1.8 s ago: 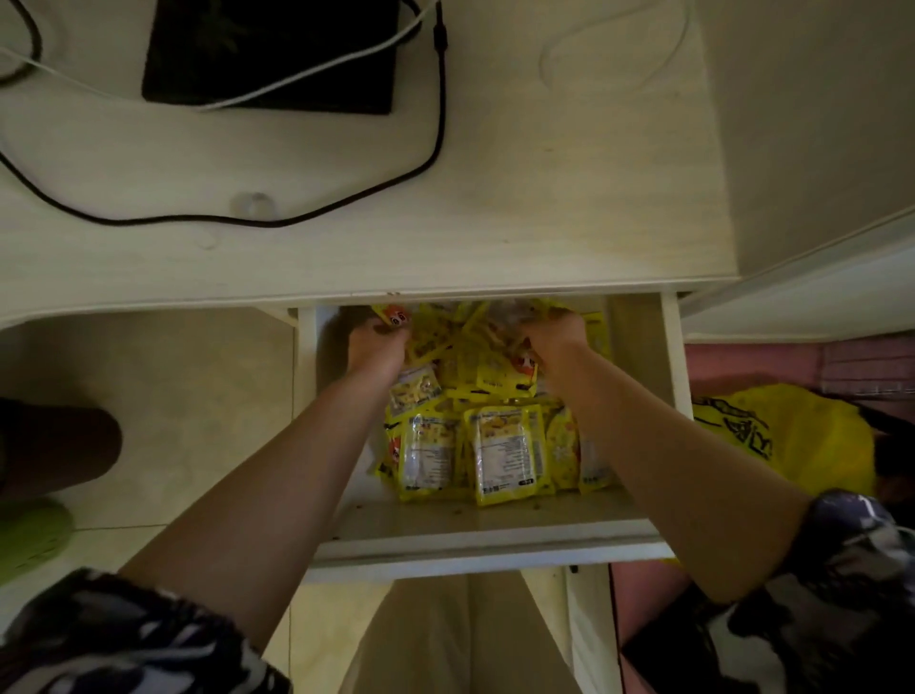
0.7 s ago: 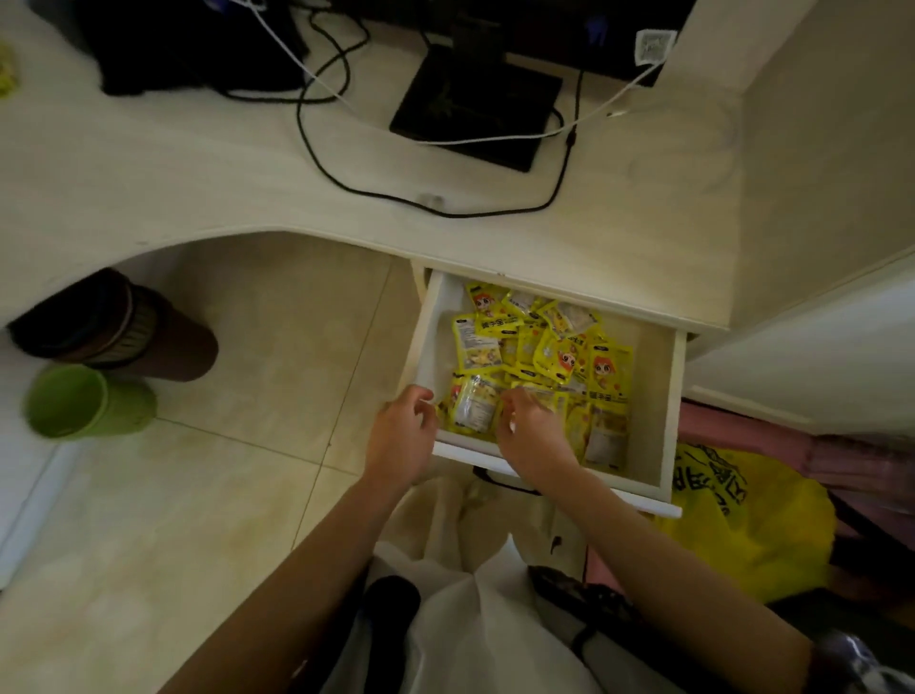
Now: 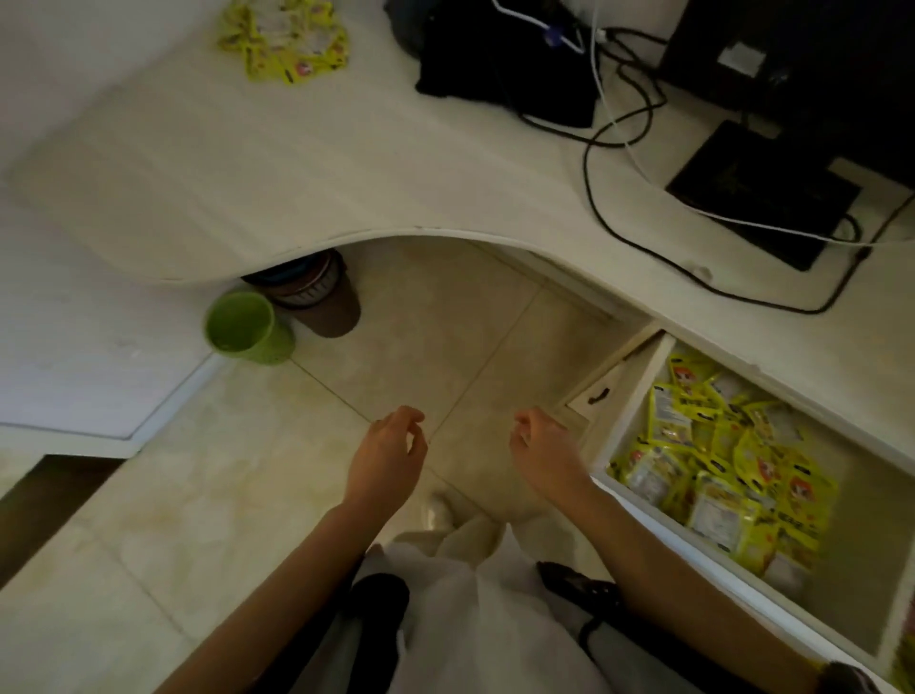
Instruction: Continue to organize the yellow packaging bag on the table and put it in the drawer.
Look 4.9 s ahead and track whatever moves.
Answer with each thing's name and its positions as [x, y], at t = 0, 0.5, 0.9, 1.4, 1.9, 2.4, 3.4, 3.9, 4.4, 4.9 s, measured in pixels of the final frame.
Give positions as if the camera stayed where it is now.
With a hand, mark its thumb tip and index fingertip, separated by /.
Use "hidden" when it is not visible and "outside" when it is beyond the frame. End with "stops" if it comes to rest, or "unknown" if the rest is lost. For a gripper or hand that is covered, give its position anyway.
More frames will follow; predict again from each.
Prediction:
bunch of yellow packets: [272, 57] [272, 57] [272, 57] [272, 57] [272, 57] [271, 49] [255, 77] [304, 57] [320, 70] [277, 70]
bunch of yellow packets: [315, 47] [315, 47] [315, 47] [315, 47] [315, 47] [313, 42] [321, 45] outside [281, 21] [284, 18]
left hand: [419, 428]/[423, 413] [314, 337]/[318, 324] [291, 223]/[292, 216] [250, 126]/[252, 120] [238, 67]/[243, 62] [271, 61]/[268, 37] [259, 69]/[240, 66] [303, 53]/[290, 48] [310, 70]/[302, 52] [272, 69]/[256, 56]
right hand: [515, 428]/[514, 415] [408, 312]/[412, 299] [352, 196]/[355, 189] [318, 88]/[324, 87] [311, 35]/[319, 42] [301, 27]/[341, 28] [318, 46]/[340, 33] outside [283, 15]/[293, 7] [286, 18]/[290, 8]

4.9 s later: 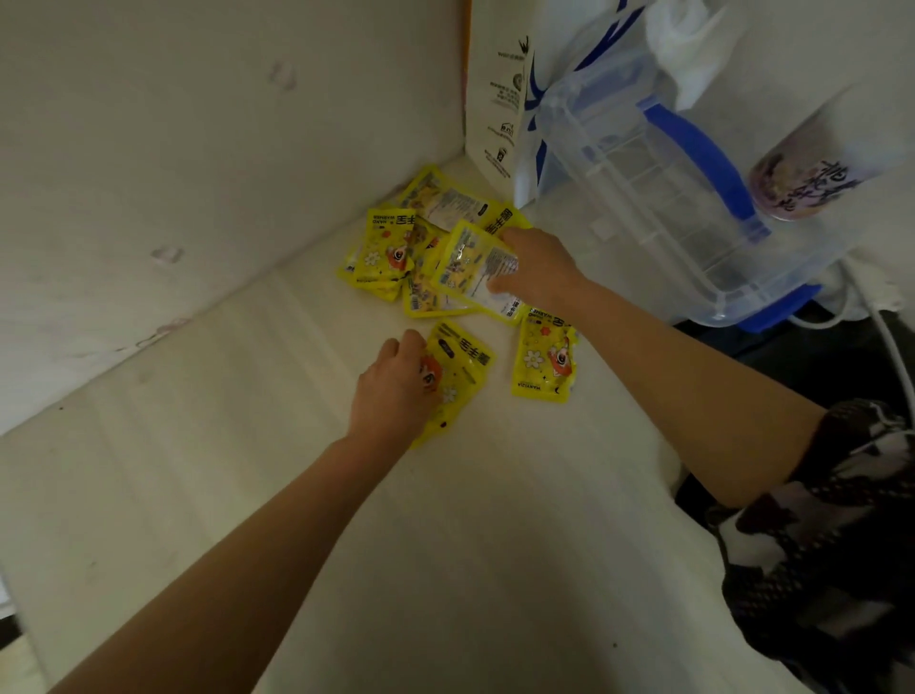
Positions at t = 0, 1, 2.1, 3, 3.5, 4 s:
bunch of yellow packets: [446, 375] [445, 299] [469, 463] outside outside outside
bunch of yellow packets: [479, 272] [537, 343] [564, 456] outside outside outside
left hand: [440, 386]/[419, 350] [451, 311]/[431, 285] [480, 478]/[457, 459] outside outside outside
right hand: [486, 286]/[493, 254] [551, 354]/[568, 344] [573, 478]/[580, 463] outside outside outside

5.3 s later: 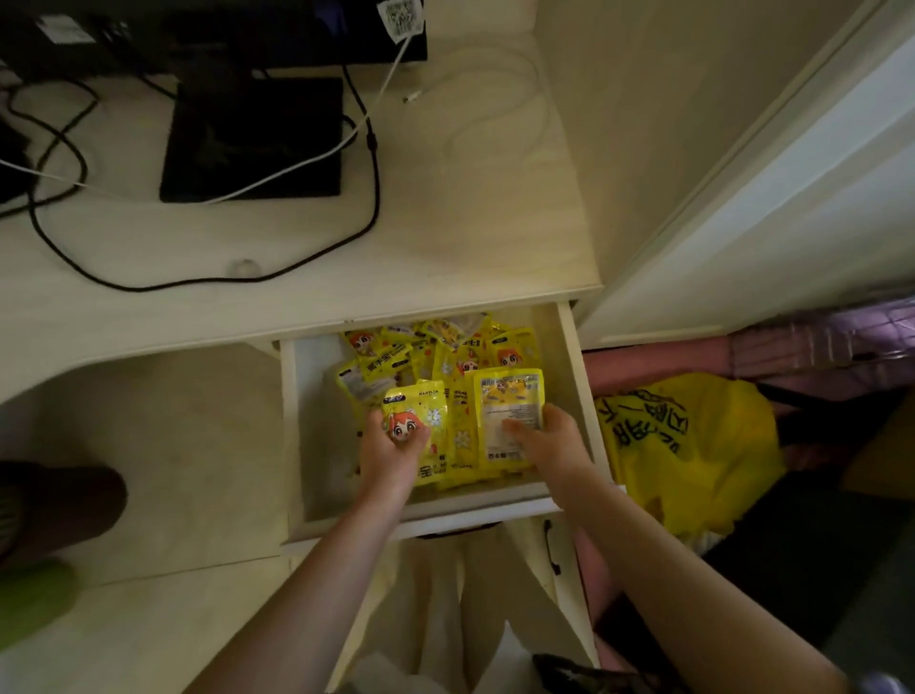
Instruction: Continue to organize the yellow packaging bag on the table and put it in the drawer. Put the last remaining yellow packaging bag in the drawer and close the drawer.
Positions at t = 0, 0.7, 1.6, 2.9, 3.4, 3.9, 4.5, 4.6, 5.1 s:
bunch of yellow packets: [417, 431] [393, 403] [393, 403] hidden hidden hidden hidden hidden hidden
bunch of yellow packets: [505, 418] [503, 377] [503, 377] hidden hidden hidden hidden hidden hidden
left hand: [426, 421]/[390, 405] [365, 429]/[355, 423] [318, 564]/[319, 541] outside outside outside outside outside outside
right hand: [504, 423]/[508, 414] [519, 397]/[524, 404] [419, 482]/[417, 460] outside outside outside outside outside outside

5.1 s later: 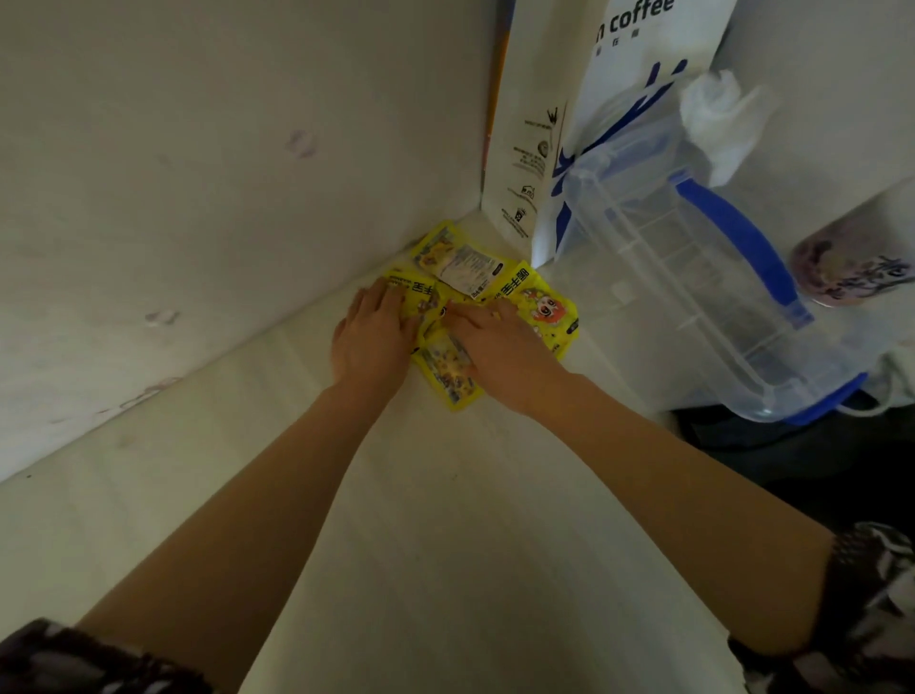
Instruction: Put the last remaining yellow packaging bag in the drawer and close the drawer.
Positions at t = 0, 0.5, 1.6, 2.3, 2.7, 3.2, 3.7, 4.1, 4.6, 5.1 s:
bunch of yellow packets: [405, 301] [368, 367] [370, 369] [379, 375] [431, 308] [469, 246] [456, 302] [412, 370] [401, 408] [393, 556]
bunch of yellow packets: [457, 361] [480, 433] [443, 342] [498, 384] [544, 358] [529, 338] [520, 375] [517, 439] [526, 469] [543, 545]
left hand: [412, 313]/[398, 288] [367, 427]/[372, 383] [367, 389]/[343, 352] [382, 386]/[361, 326] [425, 322]/[411, 283] [454, 261]/[445, 236] [450, 315]/[426, 294] [411, 388]/[383, 373] [413, 422]/[394, 410] [403, 579]/[396, 549]
right hand: [477, 355]/[448, 309] [487, 425]/[491, 395] [444, 328]/[483, 304] [508, 362]/[524, 355] [556, 328]/[572, 320] [543, 308]/[553, 298] [533, 342]/[546, 319] [533, 414]/[545, 389] [548, 449]/[551, 442] [580, 544]/[570, 537]

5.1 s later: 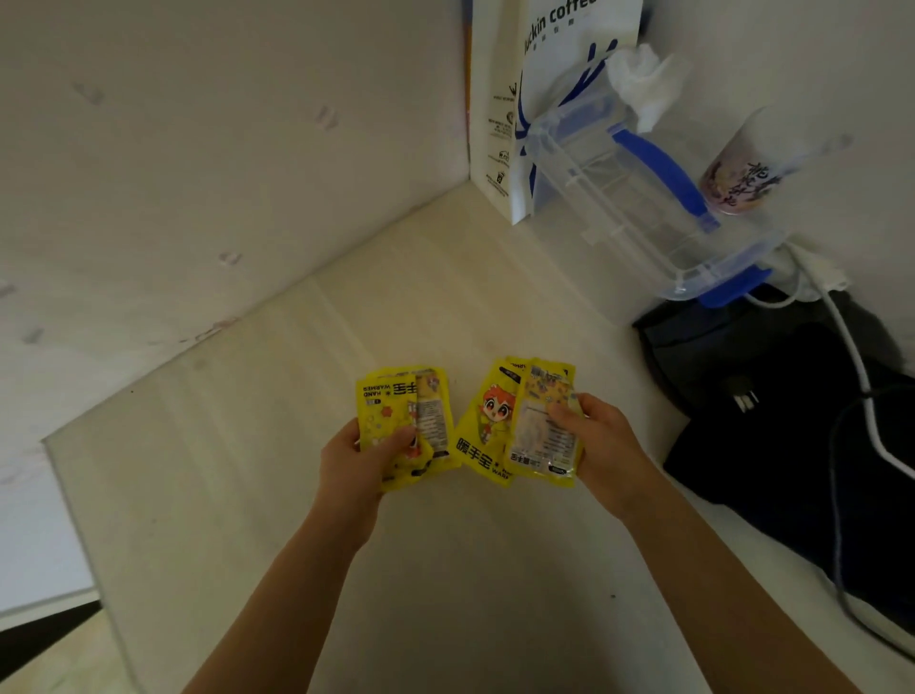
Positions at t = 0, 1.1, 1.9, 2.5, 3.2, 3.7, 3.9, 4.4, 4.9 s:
bunch of yellow packets: [406, 424] outside outside outside outside outside outside outside outside
bunch of yellow packets: [523, 421] outside outside outside outside outside outside outside outside
left hand: [413, 433]/[408, 418] outside outside outside outside outside outside outside outside
right hand: [547, 407]/[539, 402] outside outside outside outside outside outside outside outside

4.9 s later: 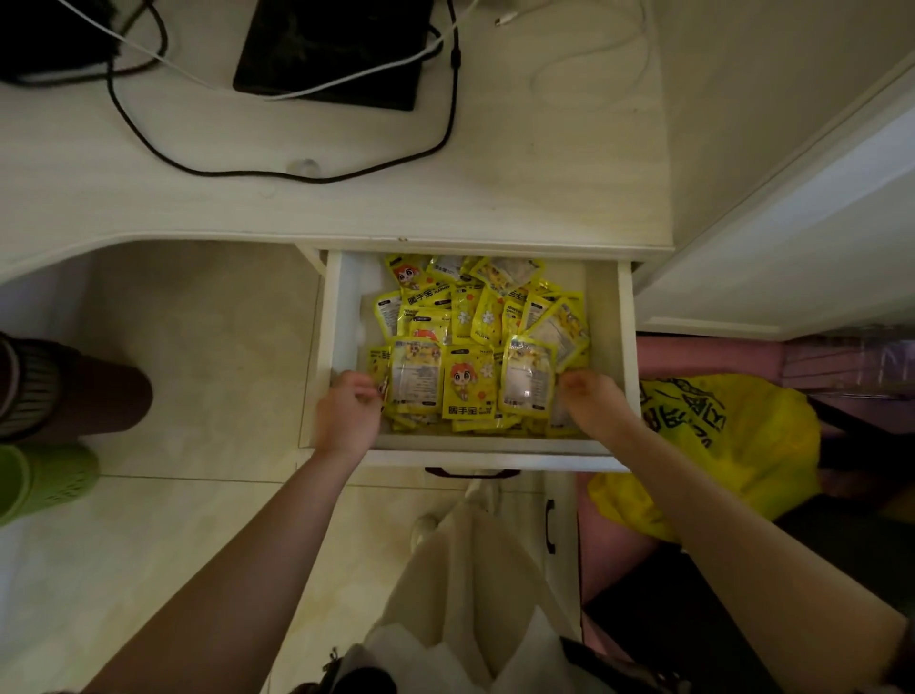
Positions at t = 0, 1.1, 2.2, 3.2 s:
white wooden drawer with black handle: [475, 365] [483, 362] [476, 306] [476, 288]
left hand: [372, 394]/[374, 384] [384, 443]/[385, 446] [400, 317]/[397, 316] [414, 268]/[410, 256]
right hand: [568, 388]/[555, 397] [557, 456]/[562, 442] [552, 317]/[548, 319] [554, 273]/[555, 264]

